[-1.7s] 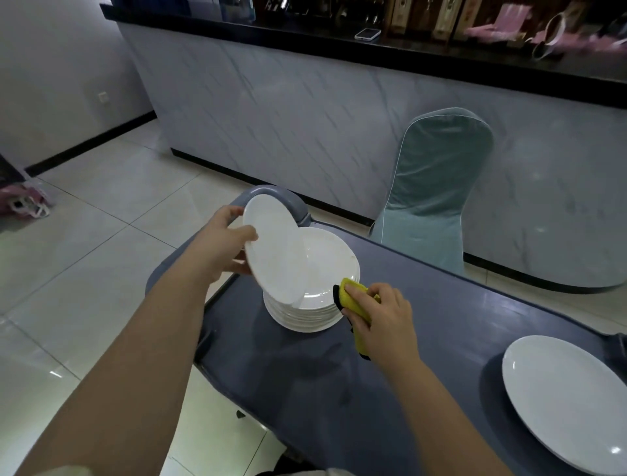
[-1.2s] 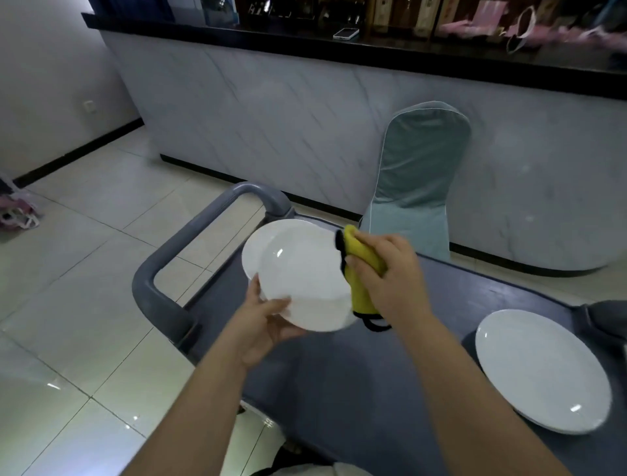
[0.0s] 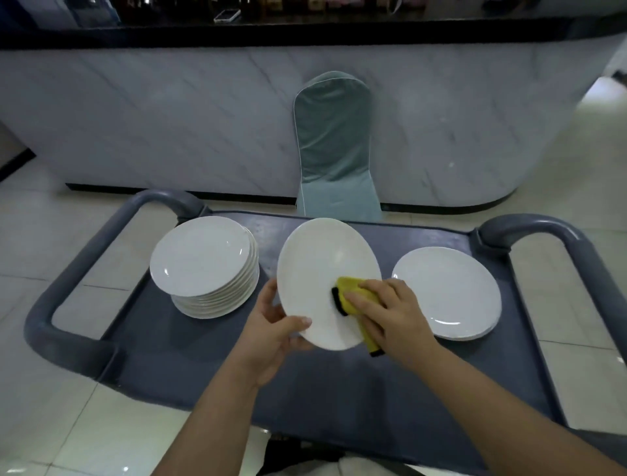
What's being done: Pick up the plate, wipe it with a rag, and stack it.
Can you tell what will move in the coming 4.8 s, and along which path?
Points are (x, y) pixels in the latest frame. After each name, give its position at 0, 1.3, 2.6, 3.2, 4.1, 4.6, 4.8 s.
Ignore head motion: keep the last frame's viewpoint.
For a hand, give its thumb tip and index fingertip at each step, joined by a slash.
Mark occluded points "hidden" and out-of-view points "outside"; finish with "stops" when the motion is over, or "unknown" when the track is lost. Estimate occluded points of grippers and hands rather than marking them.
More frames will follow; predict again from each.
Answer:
white round plate: (327, 283) (327, 272) (342, 353) (335, 342) (335, 350) (328, 336) (332, 315)
yellow rag with black trim: (357, 304) (361, 286) (374, 302) (388, 310) (368, 300) (367, 320) (385, 314)
left hand: (312, 323)/(297, 274) (315, 322)/(295, 268) (321, 303)/(311, 321) (319, 303)/(305, 310) (308, 298)/(302, 311) (313, 302)/(309, 308) (306, 282)/(303, 290)
right hand: (361, 305)/(350, 290) (368, 290)/(362, 264) (370, 304)/(367, 264) (370, 301)/(371, 266) (373, 321)/(363, 254) (361, 303)/(367, 274) (373, 289)/(380, 265)

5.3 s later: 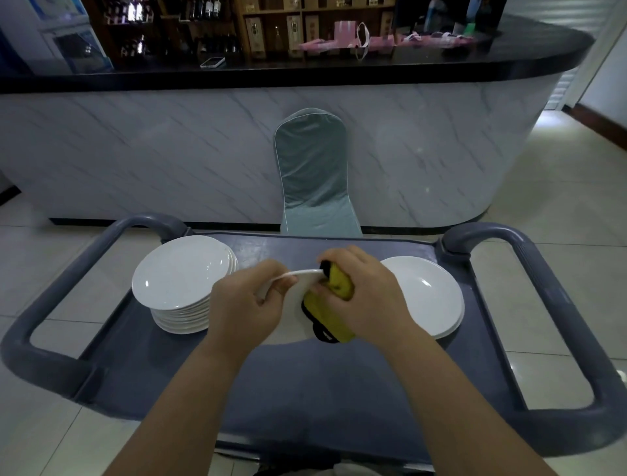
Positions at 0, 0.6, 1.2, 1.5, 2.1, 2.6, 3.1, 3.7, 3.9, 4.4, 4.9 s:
white round plate: (292, 309) (301, 320) (307, 280) (303, 299) (310, 291) (294, 285) (306, 283) (302, 272) (293, 267) (273, 260) (259, 263)
yellow rag with black trim: (328, 304) (332, 305) (347, 302) (336, 287) (340, 303) (338, 305) (329, 297) (319, 253) (293, 285) (298, 267) (296, 271)
left hand: (286, 274)/(285, 282) (324, 265)/(314, 274) (264, 253)/(270, 251) (332, 238)/(318, 245) (304, 259)/(300, 252) (244, 247)/(254, 252) (274, 279)/(283, 282) (271, 295)/(274, 279) (258, 286)/(263, 273) (238, 272)/(244, 262) (230, 273)/(235, 265)
right hand: (316, 284)/(320, 265) (326, 274)/(327, 270) (351, 264)/(357, 263) (333, 253)/(329, 244) (341, 267)/(344, 266) (333, 270)/(341, 259) (332, 284)/(333, 280) (312, 243)/(327, 213) (283, 292)/(304, 236) (284, 278)/(302, 245) (288, 274)/(305, 246)

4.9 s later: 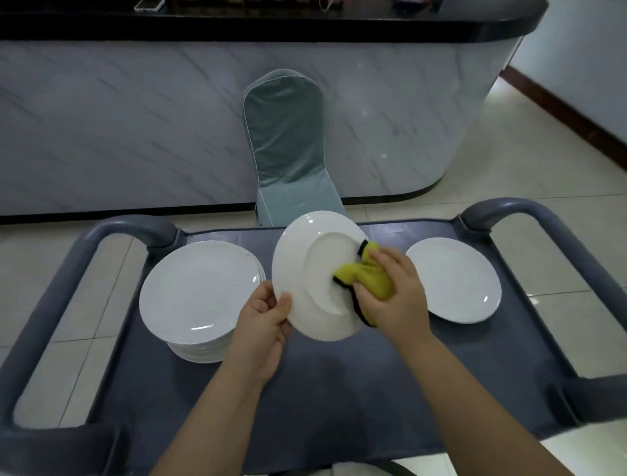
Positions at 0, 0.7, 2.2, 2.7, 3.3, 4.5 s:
white round plate: (323, 276) (321, 272) (303, 248) (310, 245) (336, 287) (350, 279)
yellow rag with black trim: (367, 280) (313, 288) (341, 291) (321, 305) (308, 266) (355, 275)
left hand: (289, 293)/(293, 282) (276, 290)/(282, 279) (266, 277)/(267, 260) (277, 272)/(280, 260) (299, 297)/(301, 282) (313, 284)/(315, 273)
right hand: (357, 284)/(373, 249) (305, 307)/(312, 268) (339, 306)/(341, 278) (320, 320)/(313, 295) (308, 286)/(302, 253) (348, 293)/(350, 262)

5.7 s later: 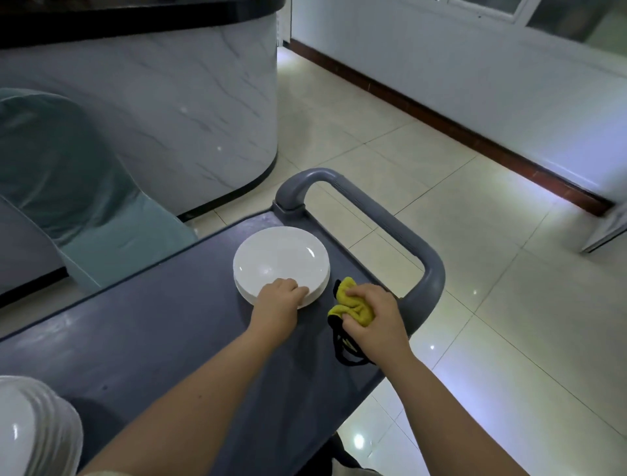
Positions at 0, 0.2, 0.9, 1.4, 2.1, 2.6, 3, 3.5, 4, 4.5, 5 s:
white round plate: (12, 430) (12, 430) (12, 430) (12, 430) outside outside outside (74, 372) (168, 340) (202, 335) (202, 325)
yellow rag with black trim: (351, 306) (347, 311) (161, 338) outside outside outside outside outside (77, 330) (113, 352) (108, 402)
left hand: (281, 315)/(297, 301) (287, 318)/(300, 305) (81, 360)/(74, 349) outside outside outside outside outside outside/(9, 454) outside/(86, 421) outside/(83, 412)
right hand: (342, 317)/(344, 293) (339, 322)/(339, 300) (157, 360)/(147, 329) outside outside (5, 462)/outside outside outside (72, 342)/(60, 310) (110, 360)/(97, 328) (111, 412)/(87, 390)

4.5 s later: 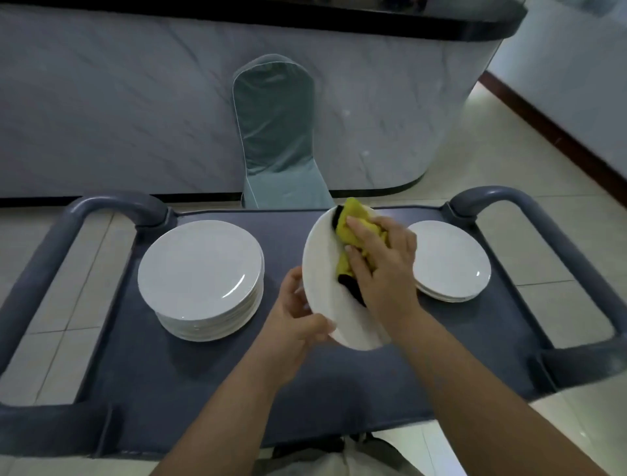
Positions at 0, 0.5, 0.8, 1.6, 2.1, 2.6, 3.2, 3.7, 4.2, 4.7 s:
white round plate: (349, 279) (353, 271) (362, 285) (357, 272) (361, 267) (351, 253) (346, 241) (331, 275) (331, 283) (329, 274)
yellow rag with black trim: (355, 238) (338, 269) (385, 242) (389, 253) (367, 231) (340, 260) (394, 290) (390, 249) (371, 253) (391, 259)
left hand: (330, 327)/(324, 272) (328, 320)/(323, 266) (336, 333)/(335, 277) (328, 322)/(332, 263) (334, 312)/(336, 253) (324, 302)/(325, 245) (313, 269)/(317, 224) (327, 232)/(317, 244) (349, 241)/(332, 249) (328, 225)/(320, 235)
right hand: (351, 242)/(353, 217) (336, 277)/(331, 254) (381, 246)/(383, 224) (386, 254)/(388, 231) (363, 233)/(366, 207) (339, 268)/(335, 241) (396, 289)/(394, 266) (377, 248)/(386, 212) (359, 253)/(368, 230) (374, 252)/(385, 233)

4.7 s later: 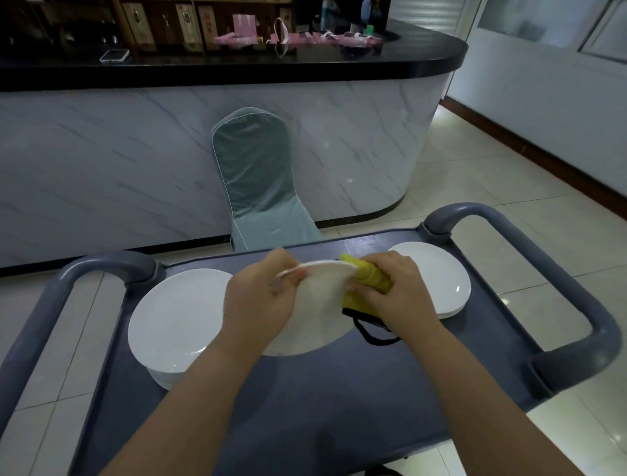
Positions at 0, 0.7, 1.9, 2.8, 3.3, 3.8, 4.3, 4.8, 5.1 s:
white round plate: (310, 308) (322, 313) (302, 269) (297, 297) (305, 286) (299, 250) (304, 302) (310, 288) (321, 300)
yellow rag with black trim: (364, 287) (361, 295) (367, 273) (335, 276) (362, 288) (364, 278) (342, 291) (291, 272) (341, 260)
left hand: (299, 264)/(293, 274) (308, 278)/(307, 271) (240, 233)/(250, 244) (311, 256)/(305, 255) (278, 251)/(276, 246) (228, 227)/(236, 234) (271, 298)/(278, 299) (284, 307)/(287, 288) (298, 325)/(299, 303)
right hand: (348, 282)/(357, 263) (349, 285)/(363, 289) (350, 257)/(362, 255) (325, 263)/(338, 263) (346, 266)/(364, 276) (350, 260)/(363, 263) (342, 298)/(341, 287) (282, 286)/(283, 260) (335, 269)/(336, 247)

